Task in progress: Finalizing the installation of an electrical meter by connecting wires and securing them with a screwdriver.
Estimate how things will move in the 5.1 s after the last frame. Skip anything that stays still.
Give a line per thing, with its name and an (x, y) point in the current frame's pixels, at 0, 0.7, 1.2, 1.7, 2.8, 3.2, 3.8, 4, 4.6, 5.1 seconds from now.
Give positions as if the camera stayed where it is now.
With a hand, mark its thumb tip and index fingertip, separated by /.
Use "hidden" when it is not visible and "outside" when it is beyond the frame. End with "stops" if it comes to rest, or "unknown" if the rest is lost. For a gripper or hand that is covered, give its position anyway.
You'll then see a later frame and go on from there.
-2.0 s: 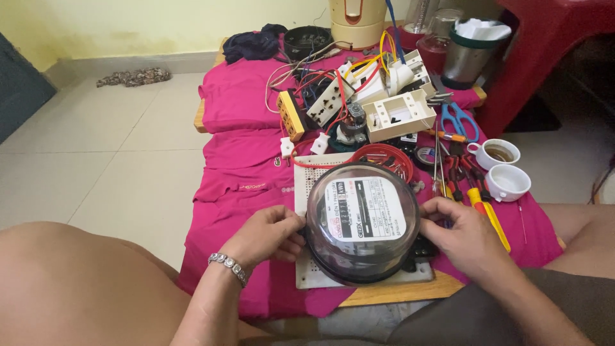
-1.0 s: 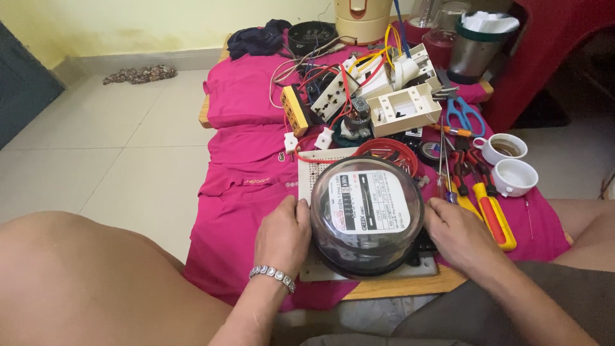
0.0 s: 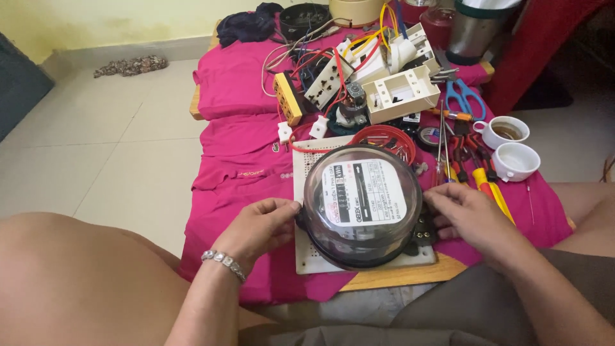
long screwdriver with purple-blue handle: (449, 173) (449, 173) (443, 171) (461, 165) (417, 157) (359, 107) (298, 108) (299, 109) (294, 109) (278, 117)
left hand: (295, 206)/(299, 212) (298, 206)/(302, 216) (298, 206)/(301, 217) (289, 194)/(298, 209) (300, 168)/(303, 158) (289, 188)/(289, 178) (292, 195)/(296, 187) (281, 190)/(290, 182) (283, 224)/(285, 217) (284, 216)/(286, 207)
right hand: (432, 196)/(422, 203) (458, 185)/(461, 193) (428, 198)/(462, 190) (473, 160)/(456, 151) (455, 135)/(447, 135) (373, 113)/(360, 107) (305, 124)/(300, 122) (308, 120)/(299, 118) (305, 121)/(295, 118) (296, 131)/(281, 131)

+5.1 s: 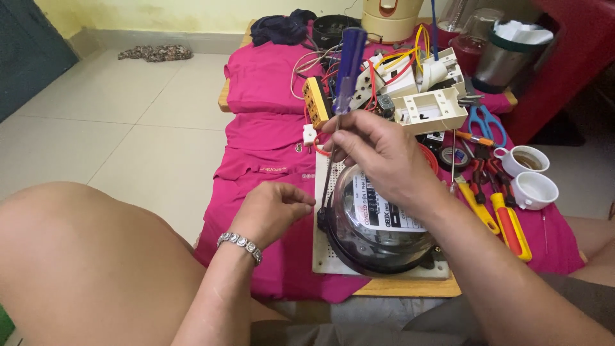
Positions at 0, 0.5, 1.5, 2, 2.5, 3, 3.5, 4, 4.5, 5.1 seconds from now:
long screwdriver with purple-blue handle: (339, 116) (320, 125) (303, 138) (333, 127) (397, 107) (339, 121) (315, 129) (317, 129) (323, 132) (327, 81)
left hand: (307, 215)/(309, 207) (324, 213)/(322, 206) (314, 215)/(321, 207) (317, 210)/(319, 203) (321, 190)/(319, 184) (320, 205)/(321, 197) (296, 209)/(307, 198) (323, 183)/(329, 176) stops
right hand: (341, 133)/(325, 131) (326, 144)/(318, 144) (296, 140)/(295, 132) (321, 122)/(330, 130) (401, 98)/(384, 85) (342, 120)/(330, 105) (318, 127)/(305, 108) (320, 129)/(310, 112) (282, 76)/(258, 36) (287, 40)/(277, 41)

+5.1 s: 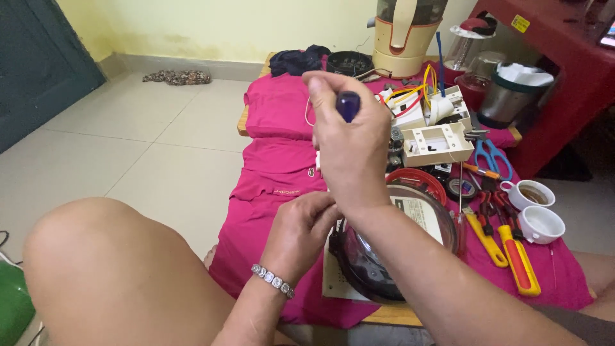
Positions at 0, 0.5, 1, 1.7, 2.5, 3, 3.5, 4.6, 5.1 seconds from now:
long screwdriver with purple-blue handle: (347, 120) (336, 148) (335, 153) (335, 152) (343, 120) (396, 134) (558, 197) (541, 199) (545, 187)
left hand: (338, 212)/(341, 203) (336, 208)/(339, 201) (336, 210)/(344, 204) (335, 208)/(343, 199) (332, 214)/(339, 202) (330, 242)/(334, 231) (332, 242)/(328, 242) (331, 236)/(327, 242) (330, 232)/(326, 242)
right hand: (315, 86)/(305, 85) (298, 79)/(278, 106) (307, 88)/(290, 119) (307, 82)/(311, 126) (313, 81)/(298, 114) (454, 31)/(414, 51) outside (573, 139)/(558, 159) (596, 136)/(579, 136)

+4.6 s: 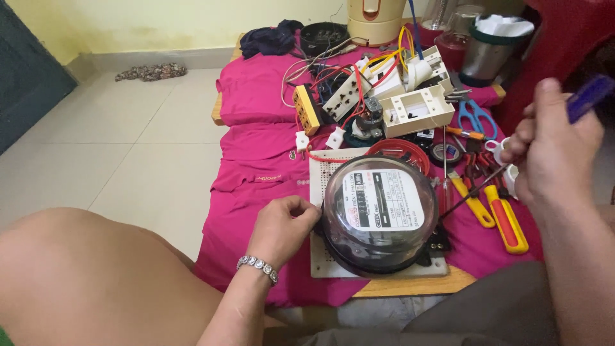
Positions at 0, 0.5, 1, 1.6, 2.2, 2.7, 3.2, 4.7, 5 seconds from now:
long screwdriver with purple-blue handle: (524, 152) (526, 139) (518, 133) (512, 125) (466, 123) (466, 115) (468, 122) (470, 120) (463, 119)
right hand: (553, 84)/(540, 107) (576, 77)/(559, 80) (565, 69)/(554, 65) (568, 69)/(541, 57) (464, 90)/(462, 48) (458, 82)/(472, 18) (475, 26)/(467, 50) (482, 33)/(485, 58) (463, 22)/(460, 67)

